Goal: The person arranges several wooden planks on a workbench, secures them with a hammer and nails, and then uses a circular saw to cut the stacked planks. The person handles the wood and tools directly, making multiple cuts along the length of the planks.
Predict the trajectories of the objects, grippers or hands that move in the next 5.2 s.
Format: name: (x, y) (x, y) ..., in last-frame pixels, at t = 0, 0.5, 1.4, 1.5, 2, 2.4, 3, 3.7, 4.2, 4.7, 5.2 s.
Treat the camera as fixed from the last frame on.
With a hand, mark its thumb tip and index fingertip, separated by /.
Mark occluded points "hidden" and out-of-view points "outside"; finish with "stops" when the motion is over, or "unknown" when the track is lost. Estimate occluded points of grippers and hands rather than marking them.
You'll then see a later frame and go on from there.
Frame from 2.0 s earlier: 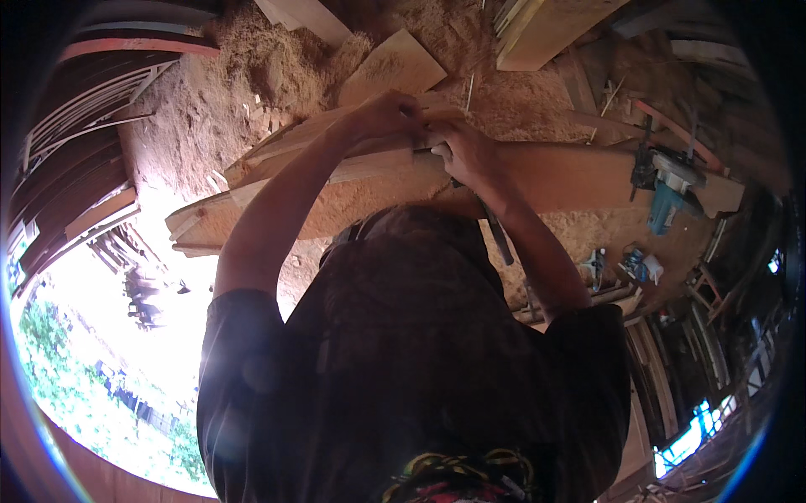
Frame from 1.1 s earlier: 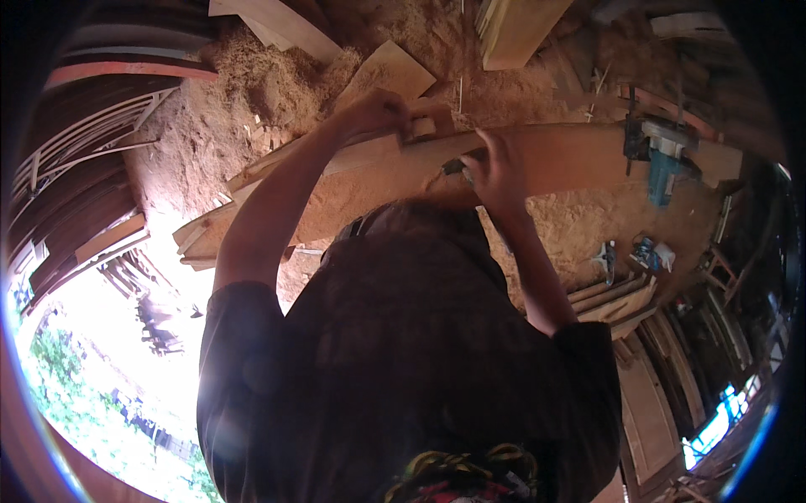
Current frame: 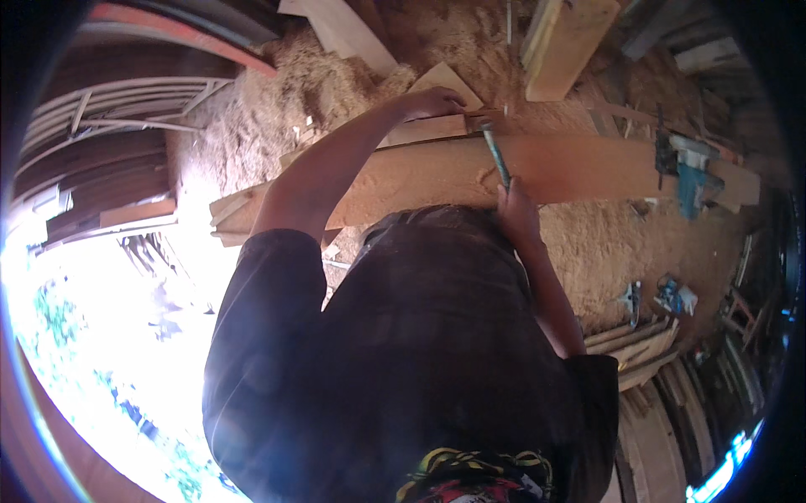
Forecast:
hammer with green handle: (497, 158) (497, 154) (373, 176) (383, 167) (511, 152) (504, 147) (494, 135) (438, 87) (384, 90) (393, 95) (438, 74)
short wooden plank: (405, 131) (389, 135) (392, 143) (393, 137) (399, 134) (401, 132) (388, 141) (388, 142) (394, 142) (394, 140) (388, 142)
left hand: (465, 109)/(463, 105) (366, 151)/(362, 130) (357, 163)/(349, 141) (355, 161)/(347, 138) (402, 149)/(401, 122) (402, 148)/(401, 122) (399, 150)/(394, 124) (401, 156)/(399, 128) (404, 157)/(398, 128) (403, 155)/(398, 128) (409, 147)/(403, 131)
right hand: (497, 187)/(508, 187) (508, 186)/(516, 181) (424, 202)/(444, 193) (429, 196)/(449, 189) (509, 188)/(513, 190) (499, 184)/(507, 190) (515, 174)/(523, 183) (502, 126)/(508, 119) (438, 100)/(428, 93) (439, 106)/(430, 99) (493, 108)/(498, 94)

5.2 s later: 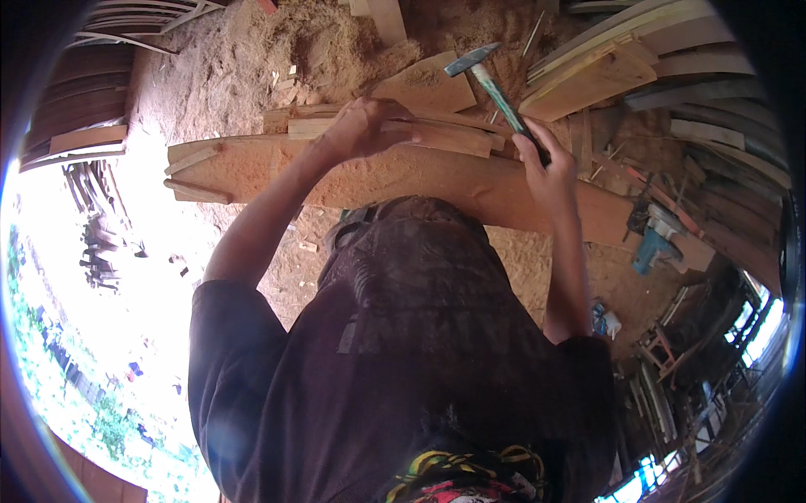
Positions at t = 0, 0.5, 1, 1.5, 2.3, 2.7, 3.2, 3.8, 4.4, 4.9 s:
hammer with green handle: (501, 102) (511, 172) (541, 192) (553, 207) (563, 194) (468, 200) (453, 205) stops
left hand: (415, 142)/(411, 121) (402, 122)/(405, 111) (358, 116)/(353, 94) (371, 199)/(370, 190) (512, 200)/(515, 200) (499, 466)/(530, 455) (468, 501)/(500, 498) (569, 423)/(614, 383) (479, 209)/(476, 194) (466, 229)/(465, 222)
right hand: (517, 136)/(522, 121) (509, 199)/(517, 181) (523, 205)/(522, 210) (543, 215)/(538, 226) (549, 202)/(559, 198) (475, 198)/(476, 176) (521, 224)/(530, 206) (653, 239)/(667, 224) (662, 255)/(665, 234) (676, 250)/(676, 235)

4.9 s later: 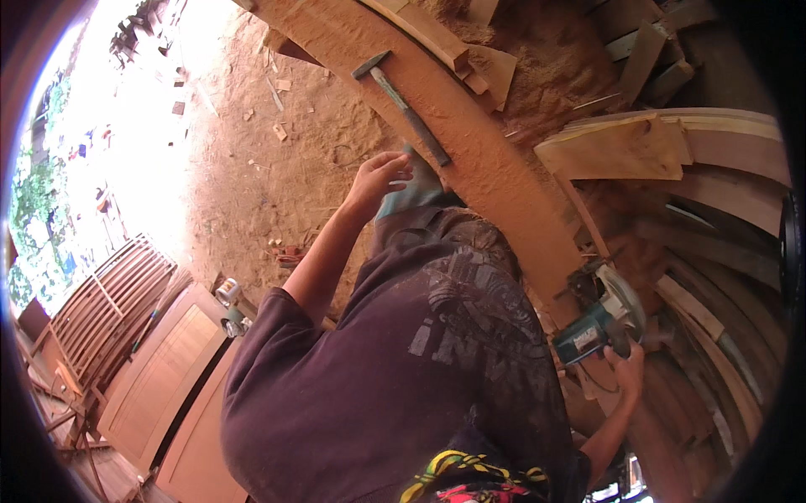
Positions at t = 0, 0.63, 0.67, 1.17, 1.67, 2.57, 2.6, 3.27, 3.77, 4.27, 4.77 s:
teal circular saw: (602, 319) (590, 212) (586, 206) (510, 131) (502, 134) (454, 95) (454, 95) (455, 122) (442, 119) (432, 115) (426, 114)
left hand: (403, 154)/(409, 155) (398, 107)/(397, 120) (403, 104)/(401, 119) (370, 94)/(371, 108) (368, 90)/(370, 101) (544, 172)/(545, 163) (544, 170)/(545, 160) (453, 39)/(417, 18) (443, 32)/(421, 46) (425, 25)/(413, 44) (417, 26)/(410, 45)
right hand: (605, 349)/(614, 337) (600, 235)/(607, 227) (595, 229)/(603, 221) (503, 158)/(522, 147) (499, 166)/(515, 152) (433, 174)/(450, 134) (434, 175)/(449, 135) (430, 173)/(444, 147) (430, 184)/(435, 144) (430, 178)/(432, 146) (426, 181)/(427, 148)

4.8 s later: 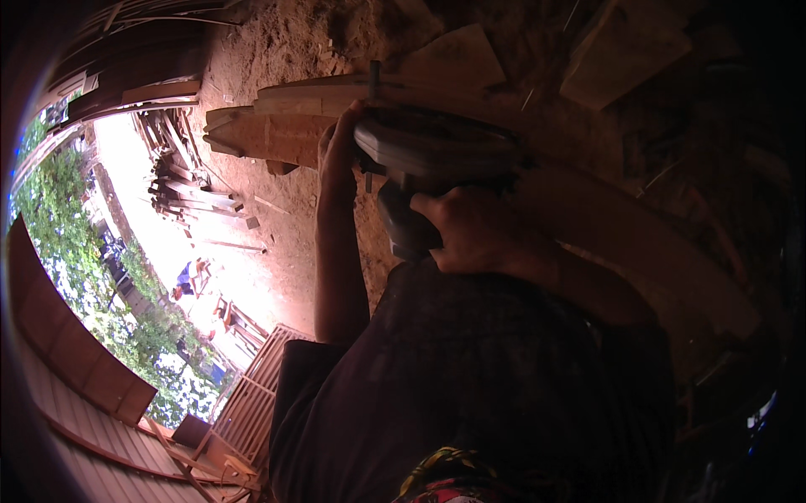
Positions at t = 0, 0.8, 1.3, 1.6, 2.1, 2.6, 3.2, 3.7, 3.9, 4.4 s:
teal circular saw: (422, 165) (419, 162) (417, 161) (415, 161) (414, 161) (412, 160) (412, 159) (410, 157) stops
left hand: (352, 106)/(368, 115) (350, 106)/(364, 114) (349, 106)/(363, 113) (347, 106)/(357, 115) (345, 106)/(356, 117) (343, 104)/(355, 114) stops
right hand: (436, 247)/(424, 216) (434, 244)/(421, 216) (431, 243)/(418, 215) (430, 243)/(417, 213) (428, 244)/(415, 214) (425, 241)/(413, 212) (422, 241)/(412, 211) (421, 239)/(409, 209) stops

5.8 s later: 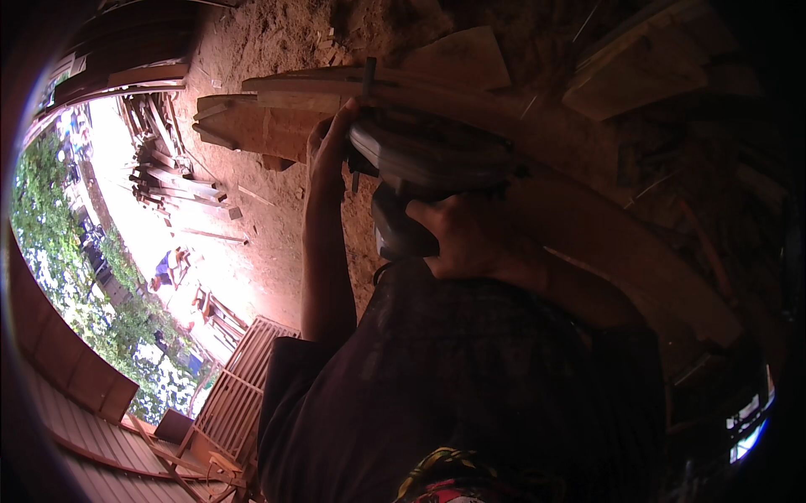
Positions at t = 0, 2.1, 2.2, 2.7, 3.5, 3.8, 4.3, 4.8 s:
teal circular saw: (416, 170) (403, 170) (403, 169) (400, 168) (393, 165) (391, 164) (387, 163) (383, 162)
left hand: (350, 105)/(350, 115) (339, 104)/(342, 114) (338, 103)/(342, 113) (334, 105)/(339, 116) (328, 103)/(334, 114) (326, 104)/(332, 113) (320, 103)/(331, 114) (317, 103)/(328, 114)
right hand: (425, 253)/(418, 224) (413, 251)/(407, 220) (414, 251)/(407, 220) (411, 249)/(402, 217) (404, 247)/(395, 217) (401, 247)/(394, 217) (393, 247)/(391, 216) (391, 245)/(384, 214)

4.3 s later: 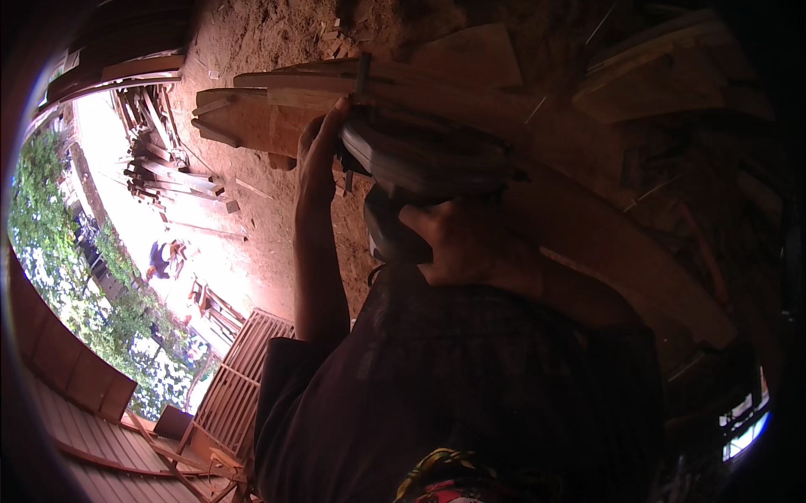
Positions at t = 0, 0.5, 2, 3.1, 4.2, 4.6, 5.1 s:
teal circular saw: (409, 172) (405, 171) (393, 168) (383, 167) (378, 163) (379, 161) (380, 155)
left hand: (338, 105)/(345, 114) (334, 105)/(342, 114) (322, 103)/(334, 112) (312, 101)/(331, 110) (299, 122)/(316, 113) (329, 131)/(322, 111) (336, 127)/(328, 109)
right hand: (417, 261)/(415, 229) (414, 259)/(408, 227) (399, 253)/(392, 220) (389, 258)/(386, 222) (385, 250)/(375, 216) (383, 240)/(381, 210) (387, 224)/(380, 204)

